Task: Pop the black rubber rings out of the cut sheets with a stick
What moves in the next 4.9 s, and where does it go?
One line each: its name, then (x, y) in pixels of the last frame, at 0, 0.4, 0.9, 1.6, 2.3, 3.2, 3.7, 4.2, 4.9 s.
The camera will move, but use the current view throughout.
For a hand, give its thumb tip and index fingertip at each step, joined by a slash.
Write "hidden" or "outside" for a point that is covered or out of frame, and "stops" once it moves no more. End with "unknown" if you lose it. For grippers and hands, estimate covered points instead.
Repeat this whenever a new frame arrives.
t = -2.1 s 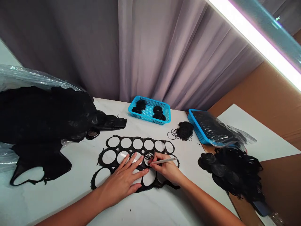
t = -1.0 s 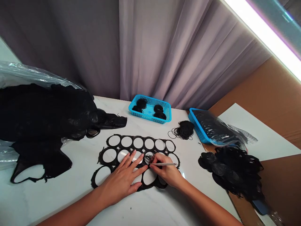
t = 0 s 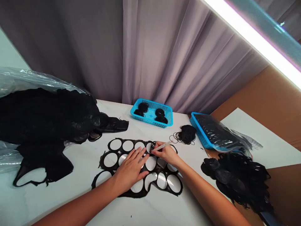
white stick: (162, 146) (162, 148) (173, 133) (162, 135) (150, 149) (176, 129) (178, 134) (158, 160) (150, 166)
black rubber sheet with open round holes: (138, 166) (138, 166) (138, 166) (140, 167) (138, 167) (140, 168) (139, 169) (138, 175) (138, 168)
bunch of black rubber rings: (152, 146) (153, 147) (165, 131) (152, 144) (142, 147) (166, 132) (158, 143) (143, 164) (141, 163)
left hand: (148, 170)/(150, 155) (147, 170)/(150, 155) (146, 169)/(151, 155) (139, 161)/(145, 150) (134, 167)/(139, 155) (134, 167)/(139, 155) (137, 160)/(140, 145) (140, 156)/(143, 138) (131, 189)/(138, 172)
right hand: (152, 151)/(157, 152) (152, 152)/(157, 153) (168, 132)/(169, 134) (155, 142)/(158, 140) (140, 152)/(143, 154) (169, 128)/(172, 132) (162, 139)/(168, 140) (151, 171)/(153, 165) (139, 169)/(143, 171)

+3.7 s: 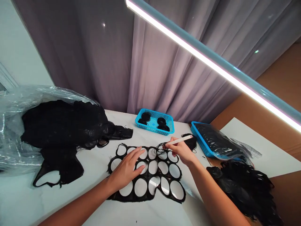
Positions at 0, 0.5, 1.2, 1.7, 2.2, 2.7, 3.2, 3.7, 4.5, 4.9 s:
white stick: (179, 141) (162, 163) (154, 171) (167, 148) (181, 144) (160, 190) (155, 203) (167, 150) (142, 192) (138, 222)
black rubber sheet with open round holes: (145, 173) (144, 177) (143, 172) (144, 172) (145, 175) (145, 176) (144, 177) stops
bunch of black rubber rings: (162, 149) (148, 168) (146, 168) (161, 145) (168, 148) (149, 180) (143, 188) (155, 155) (133, 182) (129, 186)
left hand: (142, 165)/(145, 151) (145, 161)/(148, 144) (137, 195)/(143, 177) (136, 194)/(143, 177) (135, 194)/(142, 178) (132, 221)/(140, 203) (132, 220)/(140, 203) (130, 223)/(140, 205) (121, 223)/(128, 204) (120, 222)/(127, 208)
right hand: (165, 145)/(170, 147) (156, 173)/(157, 169) (144, 174)/(148, 176) (163, 148)/(163, 151) (168, 143)/(174, 147) (144, 198)/(152, 199) (144, 202)/(146, 208) (157, 153)/(161, 155) (129, 200)/(133, 200) (128, 204)/(127, 213)

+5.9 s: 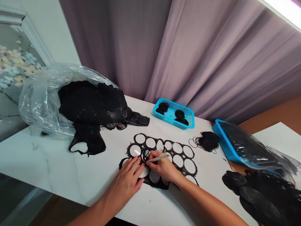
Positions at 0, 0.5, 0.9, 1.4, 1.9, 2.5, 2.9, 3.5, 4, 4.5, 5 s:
white stick: (158, 159) (157, 165) (171, 128) (174, 128) (166, 137) (160, 150) (175, 123) (151, 134) (149, 139) (170, 120) (175, 120)
bunch of black rubber rings: (146, 155) (148, 153) (160, 130) (158, 130) (155, 136) (151, 142) (170, 122) (143, 137) (140, 139) (166, 118) (157, 128)
left hand: (141, 176)/(145, 166) (141, 175)/(145, 166) (144, 164)/(148, 154) (146, 160)/(149, 150) (145, 160)/(149, 150) (146, 160)/(149, 151) (145, 160)/(149, 151) (140, 157)/(139, 147) (138, 158)/(139, 147) (138, 157)/(140, 147) (138, 148)/(140, 142)
right hand: (148, 162)/(153, 163) (152, 153)/(152, 155) (162, 130)/(166, 133) (160, 127)/(166, 129) (154, 143)/(159, 143) (151, 149)/(153, 153) (170, 121)/(172, 124) (141, 139)/(146, 139) (140, 143)/(145, 144) (167, 120)/(168, 123) (161, 123)/(165, 125)

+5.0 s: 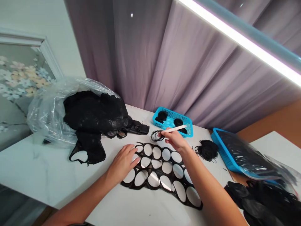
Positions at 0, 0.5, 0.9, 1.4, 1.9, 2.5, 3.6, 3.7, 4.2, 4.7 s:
white stick: (174, 129) (167, 145) (185, 166) (188, 173) (175, 156) (147, 159) (144, 171) (144, 174) (139, 189) (178, 151)
black rubber sheet with open round holes: (160, 171) (163, 164) (163, 164) (163, 164) (162, 167) (161, 169) (161, 170) (161, 170) (161, 170) (159, 168)
bunch of black rubber rings: (158, 136) (153, 155) (165, 173) (169, 177) (162, 162) (141, 155) (133, 171) (133, 172) (135, 171) (167, 148)
left hand: (139, 157)/(140, 151) (152, 155)/(155, 150) (157, 164)/(165, 163) (164, 172)/(169, 166) (134, 174)/(139, 165) (131, 182)/(137, 171) (126, 199)/(129, 186) (125, 199)/(129, 186) (122, 201)/(128, 190) (123, 193)/(129, 188)
right hand: (161, 132)/(166, 133) (158, 151)/(163, 151) (176, 169)/(177, 167) (181, 175)/(182, 174) (164, 160)/(169, 162) (137, 164)/(141, 166) (132, 180)/(137, 179) (131, 182)/(137, 183) (130, 188)/(132, 193) (166, 148)/(172, 153)

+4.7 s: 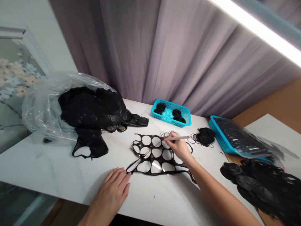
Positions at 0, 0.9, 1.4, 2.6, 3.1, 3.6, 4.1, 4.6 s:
white stick: (177, 139) (197, 144) (196, 156) (195, 174) (197, 190) (204, 166) (203, 166) (206, 159)
black rubber sheet with open round holes: (160, 156) (170, 153) (170, 151) (175, 147) stops
bunch of black rubber rings: (166, 137) (180, 144) (180, 157) (181, 172) (172, 192) (179, 166) (182, 166) (183, 155)
left hand: (128, 181)/(133, 176) (153, 154)/(150, 157) (151, 153)/(157, 138) (170, 187)/(170, 151) (175, 203)/(179, 175) (171, 156)/(170, 143) (179, 163)/(182, 147) (161, 133)/(170, 130)
right hand: (165, 137)/(171, 141) (184, 141)/(186, 145) (180, 156)/(186, 162) (183, 184)/(187, 182) (181, 201)/(186, 198) (196, 175)/(197, 173) (198, 180)/(194, 176) (199, 160)/(199, 164)

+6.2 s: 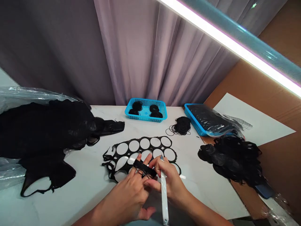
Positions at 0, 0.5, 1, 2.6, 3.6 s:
white stick: (164, 191) (164, 129) (153, 110) (207, 150) (189, 136)
bunch of black rubber rings: (145, 169) (146, 131) (151, 107) (153, 109) (153, 109)
black rubber sheet with pre-cut rings: (108, 127) (108, 127) (108, 127) (106, 129) (144, 142)
left hand: (156, 210)/(158, 180) (128, 166)/(141, 160) (113, 150)/(118, 147) (105, 132)/(107, 128) (132, 136)/(133, 135)
right hand: (145, 181)/(161, 177) (147, 128)/(160, 127) (150, 106)/(151, 103) (203, 142)/(202, 140) (165, 115)/(181, 123)

